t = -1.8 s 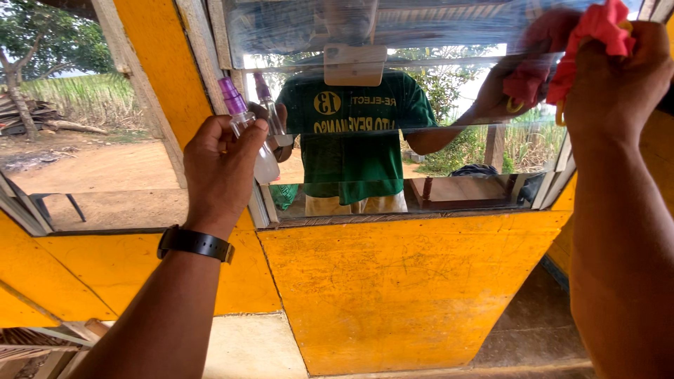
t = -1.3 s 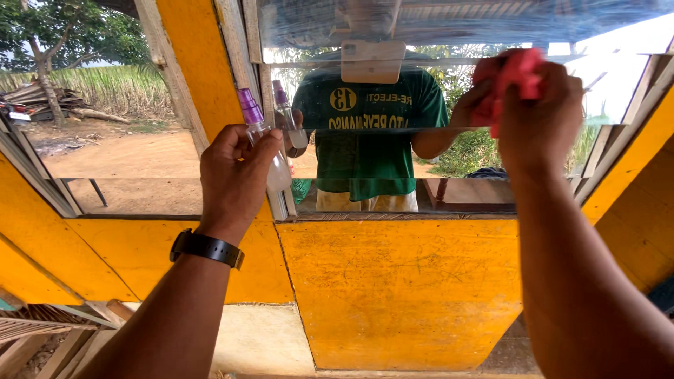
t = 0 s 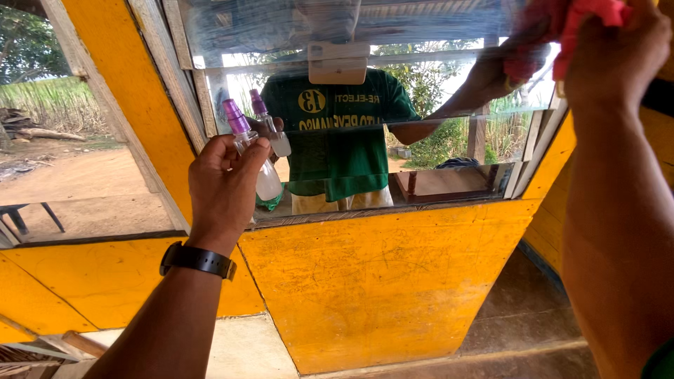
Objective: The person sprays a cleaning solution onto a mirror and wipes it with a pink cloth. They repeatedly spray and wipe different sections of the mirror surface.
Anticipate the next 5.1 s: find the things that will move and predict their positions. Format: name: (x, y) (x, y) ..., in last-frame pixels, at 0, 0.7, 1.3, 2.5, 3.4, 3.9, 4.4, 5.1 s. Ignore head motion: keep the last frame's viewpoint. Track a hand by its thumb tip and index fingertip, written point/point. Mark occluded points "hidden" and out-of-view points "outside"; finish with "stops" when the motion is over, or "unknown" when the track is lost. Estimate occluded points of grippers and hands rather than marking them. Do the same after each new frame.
clear spray bottle with purple nozzle: (252, 153) (223, 131) (223, 129) (210, 136) (204, 139) (199, 138) (204, 125) (203, 124)
pink cloth with yellow trim: (586, 23) (560, 15) (481, 14) (500, 18) (525, 10) (337, 20) (480, 16) (449, 22)
left hand: (263, 144)/(254, 153) (234, 123)/(226, 138) (235, 120)/(230, 126) (219, 126)/(215, 133) (213, 129)/(208, 146) (209, 126)/(205, 135) (214, 116)/(212, 118) (217, 117)/(207, 128)
right hand: (596, 21)/(588, 5) outside/(569, 5) (489, 17)/outside (507, 22)/(516, 4) (541, 4)/outside (353, 28)/outside outside outside

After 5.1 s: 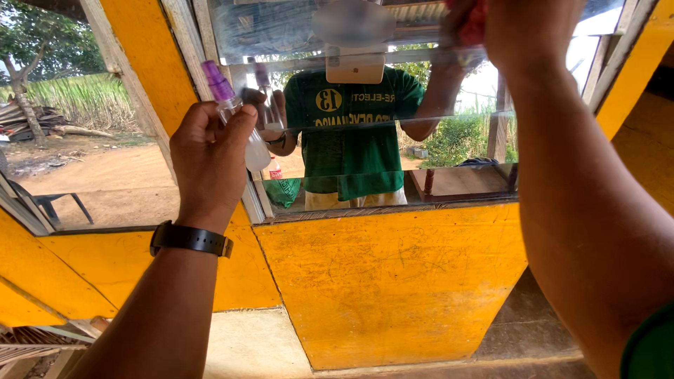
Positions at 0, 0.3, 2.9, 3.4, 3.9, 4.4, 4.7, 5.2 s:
clear spray bottle with purple nozzle: (237, 117) (278, 110) (285, 108) (283, 107) (283, 108) (283, 103) (282, 96) (272, 81)
pink cloth with yellow trim: (482, 19) (518, 17) hidden (609, 9) (607, 15) (584, 8) (509, 19) (558, 11)
left hand: (251, 110)/(240, 121) (289, 113)/(273, 109) (298, 107)/(282, 106) (296, 104)/(281, 106) (296, 105)/(281, 106) (297, 101)/(280, 103) (297, 94)/(279, 98) (289, 78)/(268, 79)

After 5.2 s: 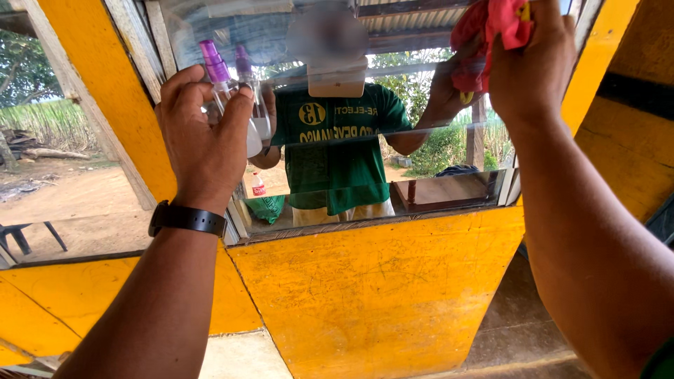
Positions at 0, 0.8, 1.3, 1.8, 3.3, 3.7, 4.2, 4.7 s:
clear spray bottle with purple nozzle: (231, 100) (225, 88) (221, 89) (218, 92) (132, 75) (102, 55) (92, 40) (116, 40)
pink cloth with yellow trim: (505, 25) (505, 36) (504, 45) (488, 33) (391, 65) (427, 60) (445, 52) (301, 47)
left hand: (247, 97)/(226, 98) (240, 84)/(222, 90) (235, 85)/(215, 88) (232, 85)/(213, 95) (146, 66)/(127, 76) (115, 45)/(98, 63) (105, 28)/(94, 49) (130, 27)/(114, 50)
right hand: (508, 39)/(519, 4) (497, 49)/(518, 28) (505, 58)/(517, 37) (481, 41)/(494, 25) (387, 71)/(400, 43) (424, 68)/(439, 43) (440, 64)/(455, 38) (304, 66)/(308, 36)

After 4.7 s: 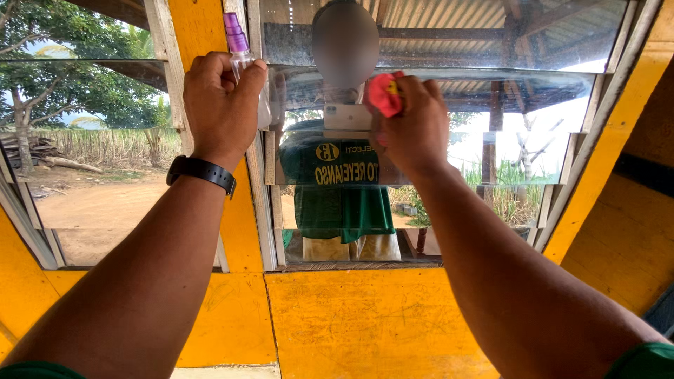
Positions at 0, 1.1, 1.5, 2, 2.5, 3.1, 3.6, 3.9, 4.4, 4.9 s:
clear spray bottle with purple nozzle: (247, 74) (248, 71) (248, 73) (246, 73) (235, 46) (245, 30) (248, 35) (246, 37) (246, 39) (242, 67)
pink cloth with yellow trim: (385, 95) (397, 87) (476, 76) (401, 95) (489, 90) (428, 102) (490, 88) (488, 97) (469, 95) (465, 101)
left hand: (262, 65)/(242, 81) (262, 68)/(243, 80) (260, 66)/(244, 79) (262, 68)/(244, 81) (247, 33)/(232, 50) (252, 25)/(234, 43) (257, 27)/(240, 33) (254, 33)/(239, 43) (252, 31)/(238, 41) (255, 66)/(237, 75)
right hand: (385, 110)/(393, 86) (397, 105)/(406, 82) (472, 86)/(485, 75) (400, 111)/(407, 92) (483, 99)/(502, 87) (429, 112)/(434, 100) (475, 92)/(475, 84) (486, 101)/(498, 86) (462, 101)/(476, 85) (459, 105)/(470, 95)

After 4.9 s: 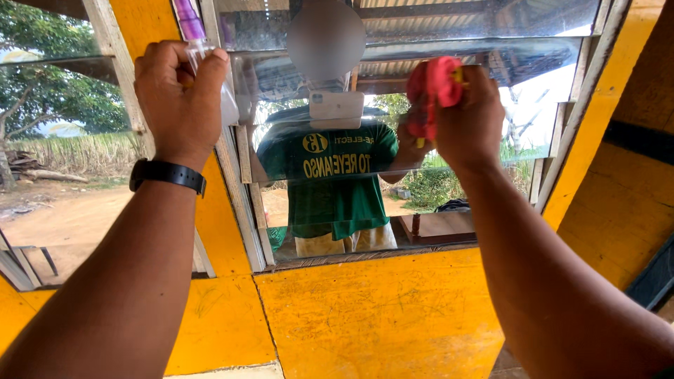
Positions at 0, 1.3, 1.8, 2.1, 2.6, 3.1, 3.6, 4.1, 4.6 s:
clear spray bottle with purple nozzle: (206, 63) (217, 90) (214, 89) (214, 89) (211, 88) (206, 89) (217, 88) (208, 88) (214, 94)
pink cloth with yellow trim: (443, 85) (467, 72) (303, 99) (418, 85) (295, 83) (378, 61) (276, 72) (406, 64) (259, 98)
left hand: (220, 61)/(202, 71) (230, 85)/(215, 99) (228, 84)/(210, 99) (229, 85)/(211, 100) (224, 85)/(211, 100) (219, 84)/(206, 97) (230, 83)/(215, 96) (222, 83)/(207, 102) (227, 88)/(208, 110)
right hand: (438, 90)/(448, 79) (454, 80)/(464, 71) (313, 113)/(314, 88) (411, 90)/(412, 88) (299, 93)/(304, 67) (370, 71)/(387, 60) (285, 86)/(291, 62) (403, 74)/(413, 65) (267, 112)/(266, 85)

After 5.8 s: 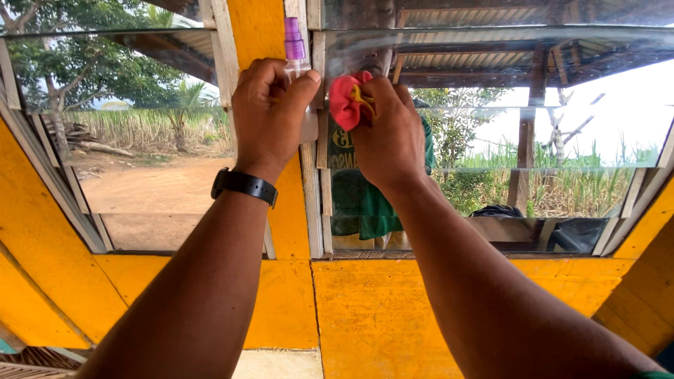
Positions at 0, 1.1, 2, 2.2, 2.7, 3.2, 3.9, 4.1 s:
pink cloth with yellow trim: (349, 100) (362, 85) (335, 54) (323, 60) (462, 83) (463, 82) (423, 94) (539, 99)
left hand: (314, 74)/(291, 93) (311, 75)/(297, 87) (309, 76)/(295, 88) (307, 74)/(293, 89) (305, 75)/(291, 89) (303, 75)/(290, 83) stops
right hand: (352, 116)/(362, 90) (365, 96)/(373, 72) (341, 69)/(347, 45) (330, 79)/(334, 51) (456, 98)/(468, 85) (451, 94)/(474, 79) (418, 114)/(431, 93) (528, 104)/(543, 93)

